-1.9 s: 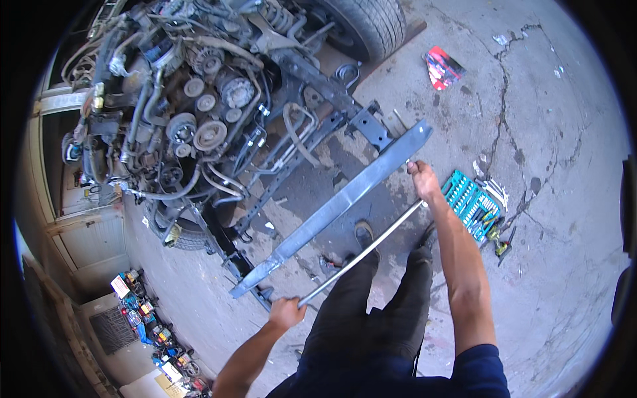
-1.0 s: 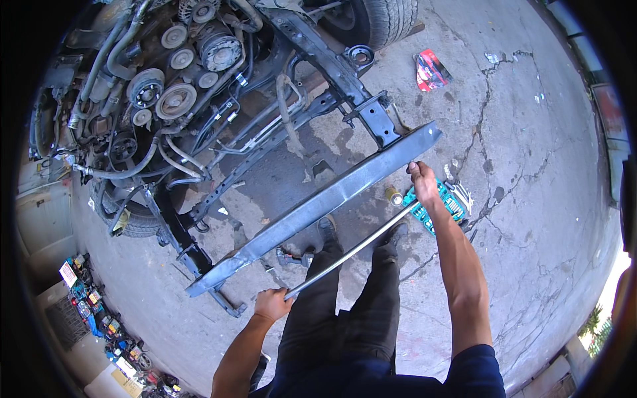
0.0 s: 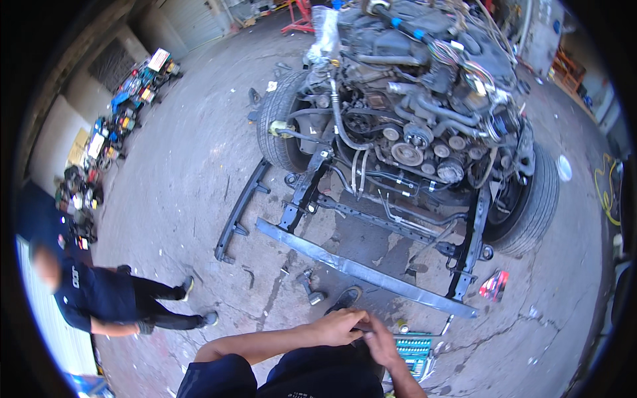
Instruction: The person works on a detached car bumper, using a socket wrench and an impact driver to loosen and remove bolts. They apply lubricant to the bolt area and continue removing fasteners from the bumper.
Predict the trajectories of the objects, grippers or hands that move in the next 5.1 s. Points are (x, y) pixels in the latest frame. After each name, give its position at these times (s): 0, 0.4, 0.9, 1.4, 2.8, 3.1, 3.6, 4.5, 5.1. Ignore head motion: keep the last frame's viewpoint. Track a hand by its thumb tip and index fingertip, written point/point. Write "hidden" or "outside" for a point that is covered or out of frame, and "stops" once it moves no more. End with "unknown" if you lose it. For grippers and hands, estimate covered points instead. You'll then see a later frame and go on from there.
long L-shaped socket wrench: (403, 335) (345, 338) (394, 341) (400, 345) (401, 358) (388, 344) (380, 337) (382, 331) (378, 332)
deep steel socket: (449, 320) (449, 340) (461, 325) (464, 324) (470, 330) (439, 318) hidden hidden hidden
left hand: (363, 333)/(366, 320) (331, 317)/(327, 314) (287, 323)/(305, 319) (307, 320)/(325, 337) (362, 356)/(355, 354) (349, 358)/(339, 354) (321, 336)/(316, 331) (330, 312)/(329, 309) (316, 318)/(311, 315)
right hand: (366, 333)/(370, 315) (333, 349)/(342, 337) (313, 337)/(322, 337) (314, 343)/(318, 342) (411, 332)/(414, 325) (437, 316)/(437, 316) (435, 312)/(435, 316) (447, 325)/(447, 327) (438, 317)/(438, 322)

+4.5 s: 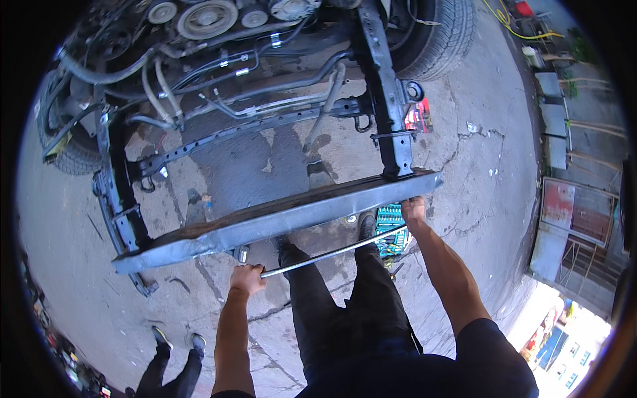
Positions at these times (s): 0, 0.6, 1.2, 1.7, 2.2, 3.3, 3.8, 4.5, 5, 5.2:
long L-shaped socket wrench: (333, 254) (332, 268) (344, 285) (362, 294) (324, 267) (333, 276) (351, 283) (361, 237) (336, 247) (329, 259)
left hand: (264, 277)/(260, 274) (257, 310)/(250, 312) (285, 367)/(270, 372) outside (243, 302)/(236, 303) (258, 337)/(243, 342) (298, 373)/(281, 386) (280, 233)/(278, 230) (262, 256)/(258, 254) (242, 288)/(233, 291)
right hand: (401, 196)/(402, 197) (387, 198)/(389, 201) (374, 199)/(370, 203) (359, 202)/(356, 203) (381, 202)/(381, 207) (379, 201)/(377, 204) (371, 200)/(368, 205) (398, 204)/(404, 203) (399, 206)/(403, 206) (395, 207)/(396, 204)

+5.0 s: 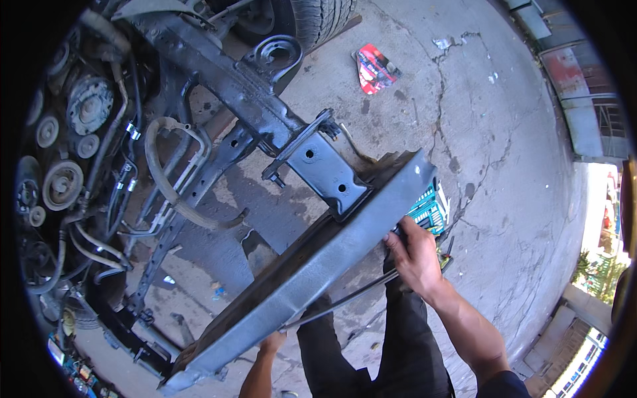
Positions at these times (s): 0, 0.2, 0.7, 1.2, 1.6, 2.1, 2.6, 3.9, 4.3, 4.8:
long L-shaped socket wrench: (343, 300) (334, 327) (404, 385) (355, 335) (389, 286) (389, 264) (338, 295) (382, 365) (325, 351) (331, 324)
deep steel socket: hidden (384, 228) hidden hidden hidden hidden (381, 232) (365, 237) (366, 234) (380, 229)
left hand: (285, 325)/(281, 324) (272, 372)/(266, 376) unknown
right hand: (384, 235)/(392, 230) (379, 240)/(381, 230) (372, 232)/(360, 244) (395, 234)/(397, 247) (397, 240)/(393, 237) (389, 237)/(394, 224) (379, 244)/(382, 224) (374, 234)/(356, 244) (373, 238)/(363, 237) (376, 236)/(374, 228)

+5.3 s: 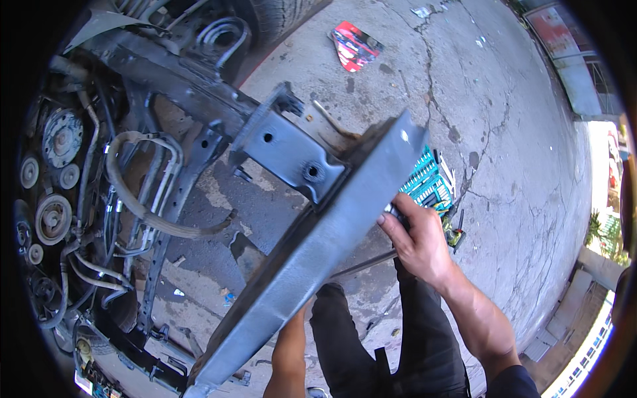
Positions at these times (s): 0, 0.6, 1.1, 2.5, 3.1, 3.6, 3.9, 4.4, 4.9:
long L-shaped socket wrench: (358, 268) (336, 249) (333, 233) (349, 236) (358, 281) (319, 305) (321, 316) (316, 346) (313, 361)
yellow lubricant spray can: (359, 219) (359, 219) (359, 219) (359, 219) (359, 219) (357, 221) (352, 221) (420, 243) (409, 257)
deep steel socket: (390, 208) (381, 206) (379, 203) (399, 219) (316, 254) (282, 247) (285, 256) (284, 264) (258, 315)
left hand: (304, 279)/(302, 284) (293, 275)/(291, 283) (293, 260)/(292, 262) (320, 234)/(315, 243) (348, 285)/(342, 287) (335, 309)/(337, 299) (334, 317)/(339, 306) (338, 345)/(333, 334) (326, 360)/(327, 340)
right hand: (378, 217)/(381, 202) (401, 211)/(372, 219) (396, 203)/(370, 211) (409, 228)/(390, 226) (371, 263)/(355, 248) (367, 238)/(360, 207) (354, 231)/(353, 208) (404, 266)/(426, 216) (372, 266)/(413, 269)

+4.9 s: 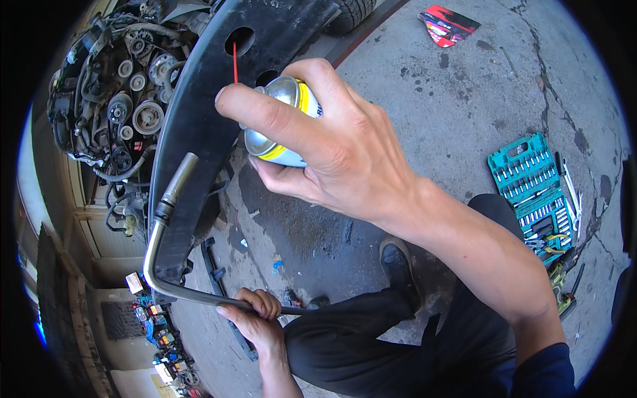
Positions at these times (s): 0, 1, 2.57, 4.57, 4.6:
long L-shaped socket wrench: (204, 298) (216, 296) (267, 308) (146, 260) (162, 264)
yellow lubricant spray can: (284, 121) (299, 134) (479, 143) stops
deep steel socket: (177, 183) (206, 170) (252, 102) (294, 34) (292, 33)
left hand: (214, 310)/(258, 311) (224, 310)/(267, 310) (279, 323)/(264, 322) (90, 294)/(97, 309) (111, 297)/(116, 310)
right hand: (269, 160)/(228, 109) (290, 176)/(253, 126) (267, 133)/(264, 139) (298, 23)/(296, 46) (296, 24)/(297, 46)

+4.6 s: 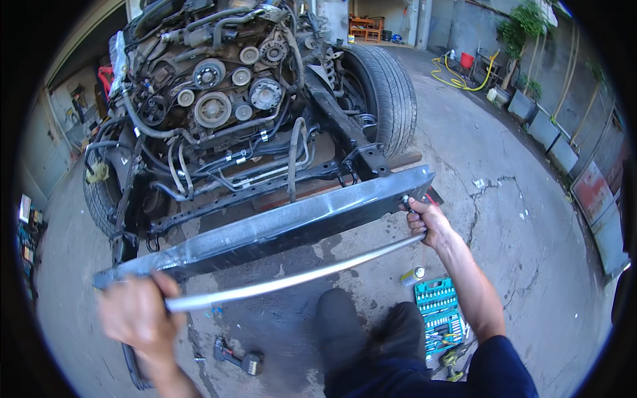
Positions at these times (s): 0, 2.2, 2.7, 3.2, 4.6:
long L-shaped socket wrench: (299, 279) (345, 208) (331, 281) (363, 277) (351, 307)
left hand: (154, 275)/(151, 296) (90, 56)/(64, 83) (177, 312)/(183, 325) (312, 314)/(303, 315) (379, 291)/(372, 285)
right hand: (411, 198)/(404, 207) (407, 207)/(401, 211) (411, 206)/(401, 217) (415, 205)/(405, 220) (393, 251)/(389, 266)

